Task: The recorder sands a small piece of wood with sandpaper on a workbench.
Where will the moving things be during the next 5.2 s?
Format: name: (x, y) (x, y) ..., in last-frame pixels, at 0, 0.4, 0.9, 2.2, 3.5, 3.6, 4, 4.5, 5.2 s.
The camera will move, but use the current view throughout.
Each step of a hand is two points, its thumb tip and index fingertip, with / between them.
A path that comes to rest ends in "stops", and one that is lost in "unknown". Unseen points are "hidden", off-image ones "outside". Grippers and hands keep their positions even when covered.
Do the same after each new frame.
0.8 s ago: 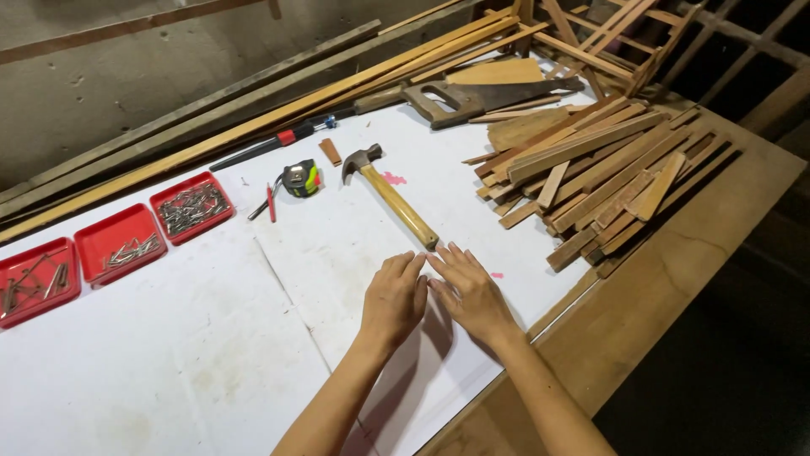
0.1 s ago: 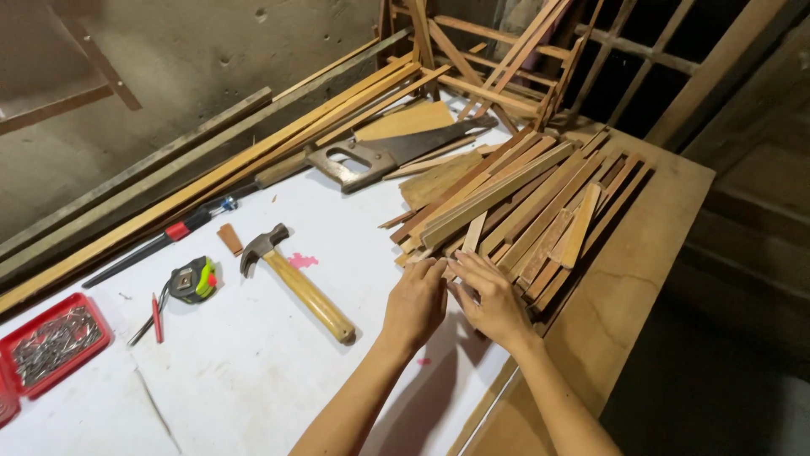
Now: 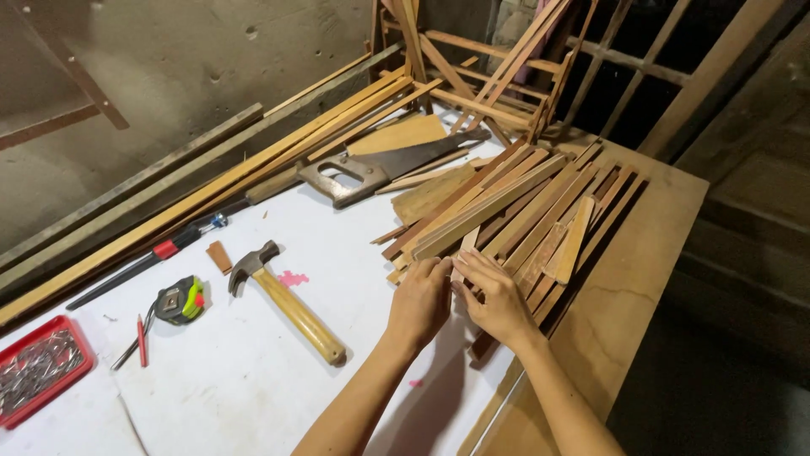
short pale wood piece: (468, 244) hidden hidden (472, 210) (455, 211) (456, 209) (456, 210) (444, 213) (444, 213)
long wide pale wood slat: (489, 208) (489, 208) (503, 188) (504, 204) (510, 230) stops
left hand: (447, 283)/(449, 261) (477, 228)/(475, 200) (465, 223)/(466, 204) (476, 230)/(472, 234) (438, 233)/(437, 230) (438, 223)/(436, 229) (454, 227)/(448, 244) (429, 227)/(430, 233) (432, 229)/(439, 224)
right hand: (456, 286)/(453, 262) (481, 227)/(480, 202) (489, 219)/(481, 201) (507, 218)/(489, 215) (482, 216)/(470, 201) (485, 214)/(475, 192) (490, 213)/(484, 205) (493, 208)/(484, 205) (485, 214)/(468, 194)

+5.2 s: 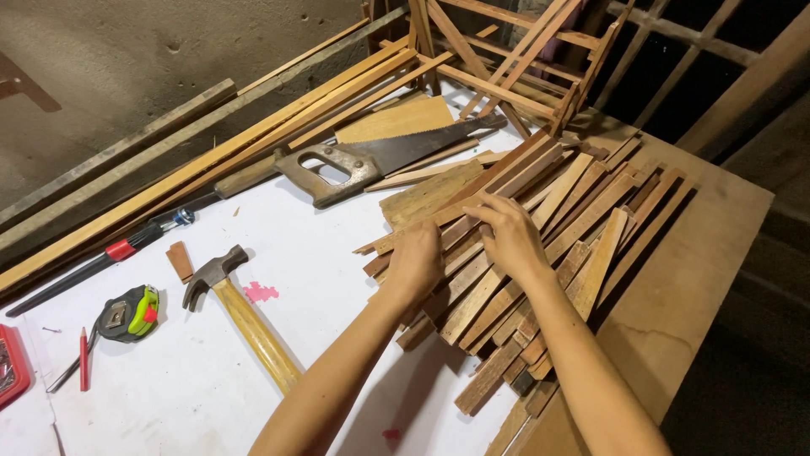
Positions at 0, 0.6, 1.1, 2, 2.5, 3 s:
long thin pinkish wood strip: (478, 222) (458, 232) (375, 302) outside outside outside
left hand: (422, 249)/(431, 242) (428, 269)/(425, 246) (348, 335)/(347, 312) outside outside outside
right hand: (486, 237)/(467, 211) (471, 236)/(446, 229) (388, 300)/(361, 294) outside outside outside

